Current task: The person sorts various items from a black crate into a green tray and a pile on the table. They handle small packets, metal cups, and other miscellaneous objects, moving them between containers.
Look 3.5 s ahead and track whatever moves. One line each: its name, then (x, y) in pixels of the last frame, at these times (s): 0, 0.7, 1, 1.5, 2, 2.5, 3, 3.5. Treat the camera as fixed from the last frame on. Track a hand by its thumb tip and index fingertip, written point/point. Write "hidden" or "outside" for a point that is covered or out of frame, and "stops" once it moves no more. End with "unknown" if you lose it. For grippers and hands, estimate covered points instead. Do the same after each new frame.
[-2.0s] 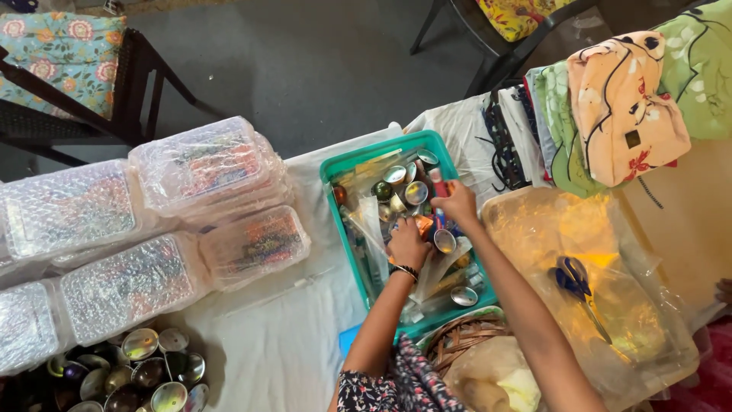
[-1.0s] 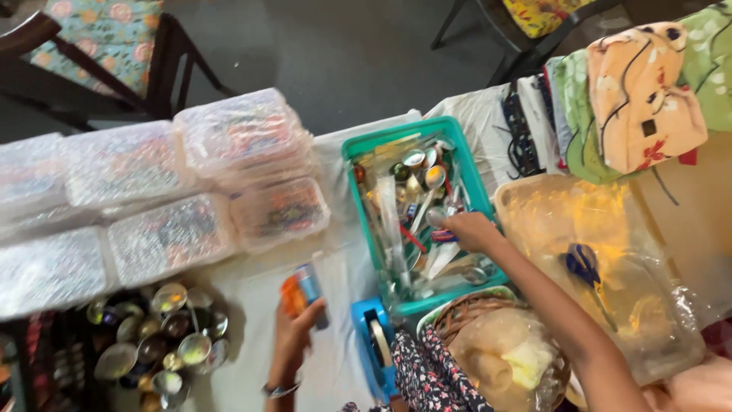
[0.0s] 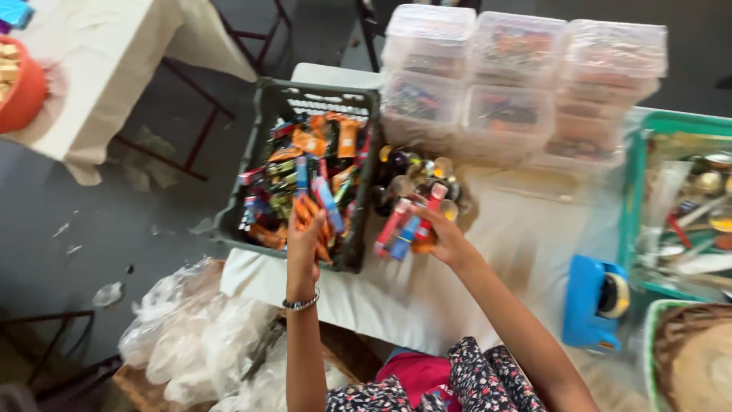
left hand: (319, 215)/(306, 199) (336, 219)/(320, 189) unknown
right hand: (417, 206)/(409, 193) (454, 200)/(437, 193) (590, 213)/(575, 205) (653, 256)/(650, 236) (675, 236)/(698, 223) (643, 250)/(626, 232) (691, 211)/(678, 202) (650, 222)/(646, 219)

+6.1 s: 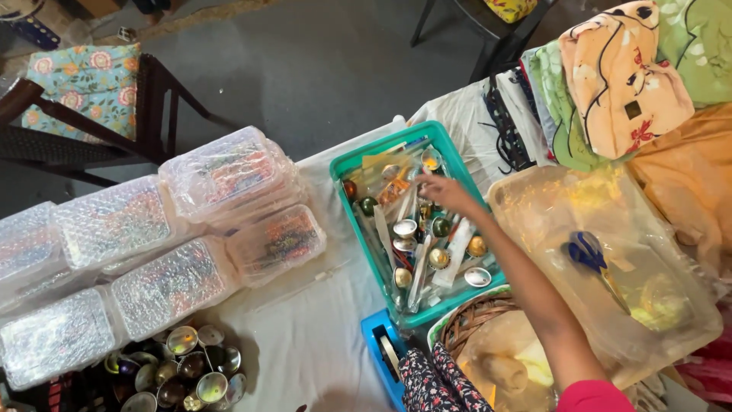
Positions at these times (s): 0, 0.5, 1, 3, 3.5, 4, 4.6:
small dark green packets: hidden hidden hidden (438, 196) (442, 181) (450, 200) outside
right hand: (421, 194)/(415, 178) (435, 184)/(439, 172) (423, 259)/(419, 263) (442, 193)/(458, 190) (436, 192)/(451, 189) (456, 209)/(469, 216) outside

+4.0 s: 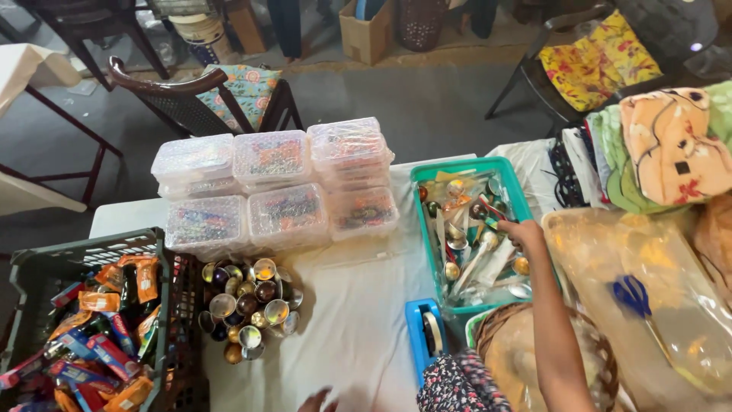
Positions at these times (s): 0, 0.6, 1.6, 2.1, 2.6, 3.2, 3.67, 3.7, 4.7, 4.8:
small dark green packets: (491, 215) (321, 372) (80, 392) hidden hidden hidden hidden hidden hidden hidden
handful of silver metal cups: hidden hidden hidden hidden (289, 323) (299, 325) (383, 307) (395, 299) hidden hidden
handful of coloured metal cups: hidden hidden hidden hidden (247, 303) (255, 332) (297, 335) (301, 335) (360, 343) (364, 342)
right hand: (495, 223)/(506, 232) (310, 353)/(320, 342) (293, 397)/(297, 378) (302, 359)/(313, 333) (282, 304)/(295, 291) (327, 310)/(310, 309) (409, 301)/(387, 289) (420, 296)/(399, 283) (384, 337)/(365, 329) (389, 336)/(370, 329)

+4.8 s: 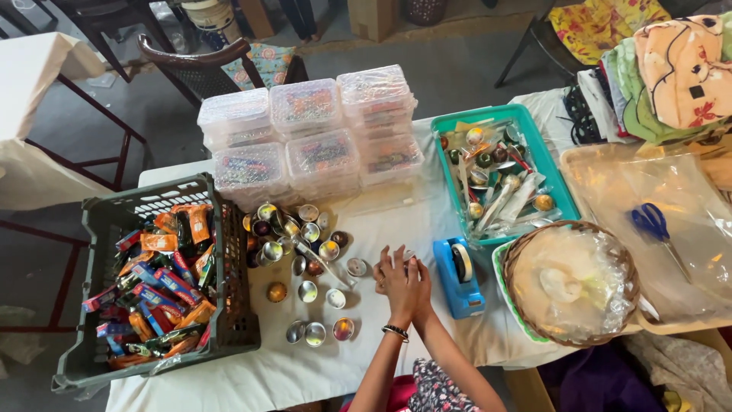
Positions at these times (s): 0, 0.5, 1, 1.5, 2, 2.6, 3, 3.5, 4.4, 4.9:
long clear plastic sachet: (387, 206) (387, 206) (387, 206) (387, 206) (387, 206) (387, 206) (394, 192) (472, 191) hidden hidden
wrapped white stick: (324, 264) (324, 264) (324, 264) (302, 266) hidden hidden hidden hidden hidden hidden
dark navy metal cup: hidden hidden hidden hidden hidden hidden (325, 241) (325, 241) (393, 288) hidden
pinkish metal cup: (343, 330) (343, 330) (340, 324) (331, 315) (355, 267) hidden hidden hidden hidden hidden
left hand: (410, 263)/(400, 249) (293, 301)/(265, 322) (331, 286)/(319, 289) (328, 283)/(326, 288) (328, 297)/(301, 297) (358, 292)/(311, 280) (367, 277)/(342, 262) (336, 270)/(326, 257) (369, 284)/(365, 277) (352, 287)/(352, 274)
right hand: (420, 260)/(404, 255) (499, 205)/(495, 194) (361, 291)/(364, 290) (342, 283)/(341, 276) (373, 259)/(371, 255) (488, 207)/(492, 207) (390, 221)/(385, 202) (484, 194)/(476, 188) (404, 267)/(395, 259) (443, 226)/(429, 217)

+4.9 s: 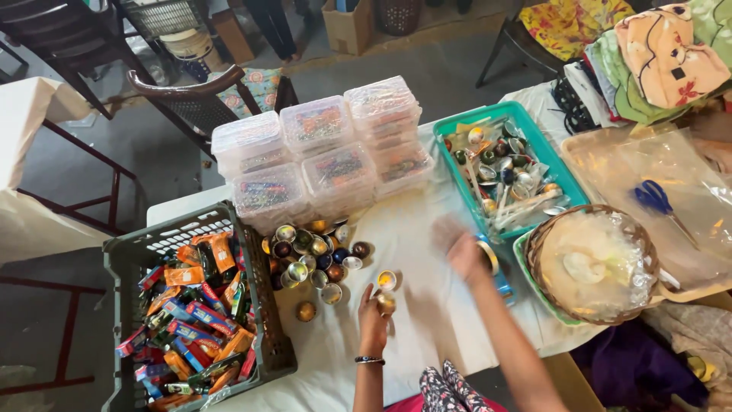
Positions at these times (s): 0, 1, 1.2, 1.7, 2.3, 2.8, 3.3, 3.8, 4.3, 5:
gold metal cup: (305, 310) (305, 310) (305, 310) (305, 310) (305, 310) (305, 310) (305, 310) (305, 310) (397, 301) hidden
copper metal cup: (335, 272) (335, 272) (335, 272) (335, 272) (391, 292) (510, 183) stops
copper metal cup: hidden hidden hidden hidden (337, 273) (337, 273) (378, 294) hidden hidden hidden
metal cup with yellow inside: (387, 280) (405, 273) hidden hidden hidden hidden hidden hidden hidden hidden
gold metal cup: (385, 302) (371, 307) (367, 307) (429, 265) hidden hidden hidden hidden hidden hidden
left hand: (377, 297)/(374, 284) (381, 303)/(371, 302) (363, 297)/(366, 295) (365, 298)/(351, 285) (375, 293)/(369, 286) (322, 286)/(305, 282) (375, 294)/(372, 291) (375, 312)/(366, 300) (409, 309)/(392, 293) (396, 292)/(396, 279)
right hand: (463, 226)/(447, 218) (406, 278)/(403, 266) (465, 210)/(452, 210) (433, 255)/(430, 257) (391, 279)/(384, 280) (424, 262)/(419, 260) (385, 287)/(381, 289) (433, 247)/(429, 245) (405, 296)/(402, 300) (413, 278)/(409, 284)

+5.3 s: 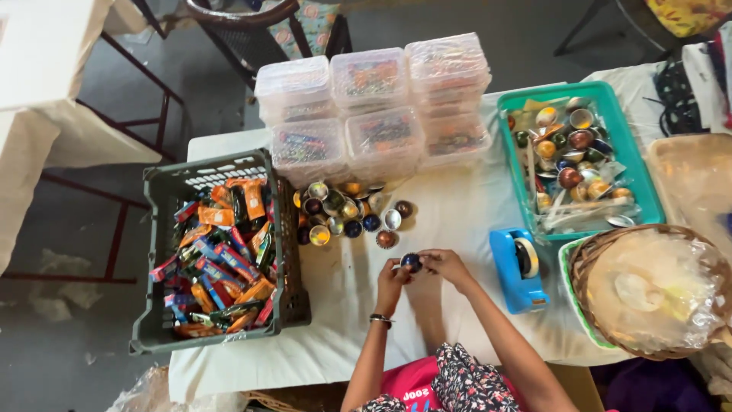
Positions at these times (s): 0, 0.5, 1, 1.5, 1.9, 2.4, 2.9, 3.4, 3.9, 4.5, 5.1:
ribbed copper metal cup: (387, 239) (375, 252) (408, 257) (438, 231) hidden hidden hidden hidden hidden hidden hidden
dark brown metal cup: (404, 208) (404, 208) (404, 208) (404, 208) (404, 208) (387, 201) (403, 239) hidden hidden hidden hidden
brown cup with silver inside: (392, 219) (392, 219) (392, 219) (392, 219) (401, 220) (459, 192) hidden hidden hidden hidden hidden
navy cup with silver inside: (411, 263) (479, 208) (553, 149) stops
navy metal cup: (371, 222) (371, 222) (371, 222) (371, 222) (371, 222) (371, 222) (371, 222) (371, 222) (379, 243) stops
navy metal cup: (352, 228) (352, 228) (352, 228) (352, 228) (352, 228) (352, 228) (352, 228) (348, 254) (344, 276) (344, 273) hidden
small gold metal cup: hidden hidden hidden hidden (318, 246) (318, 246) (318, 246) (318, 246) (353, 256) (399, 270) hidden
left hand: (408, 265)/(406, 261) (386, 263)/(382, 249) (414, 264)/(407, 251) (422, 259)/(412, 233) (399, 233)/(400, 230) (403, 236)/(395, 218) (417, 262)/(410, 244) (361, 226)/(349, 201) (378, 254)/(373, 238) (395, 275)/(401, 258) (353, 259)/(352, 253)
right hand: (422, 259)/(418, 257) (458, 238)/(449, 238) (420, 252)/(416, 249) (454, 236)/(450, 240) (452, 239)/(445, 238) (474, 221)/(468, 220) (430, 259)/(427, 259) (483, 200)/(476, 200) (419, 260)/(414, 258) (415, 261)/(408, 268) (479, 230)/(470, 227)

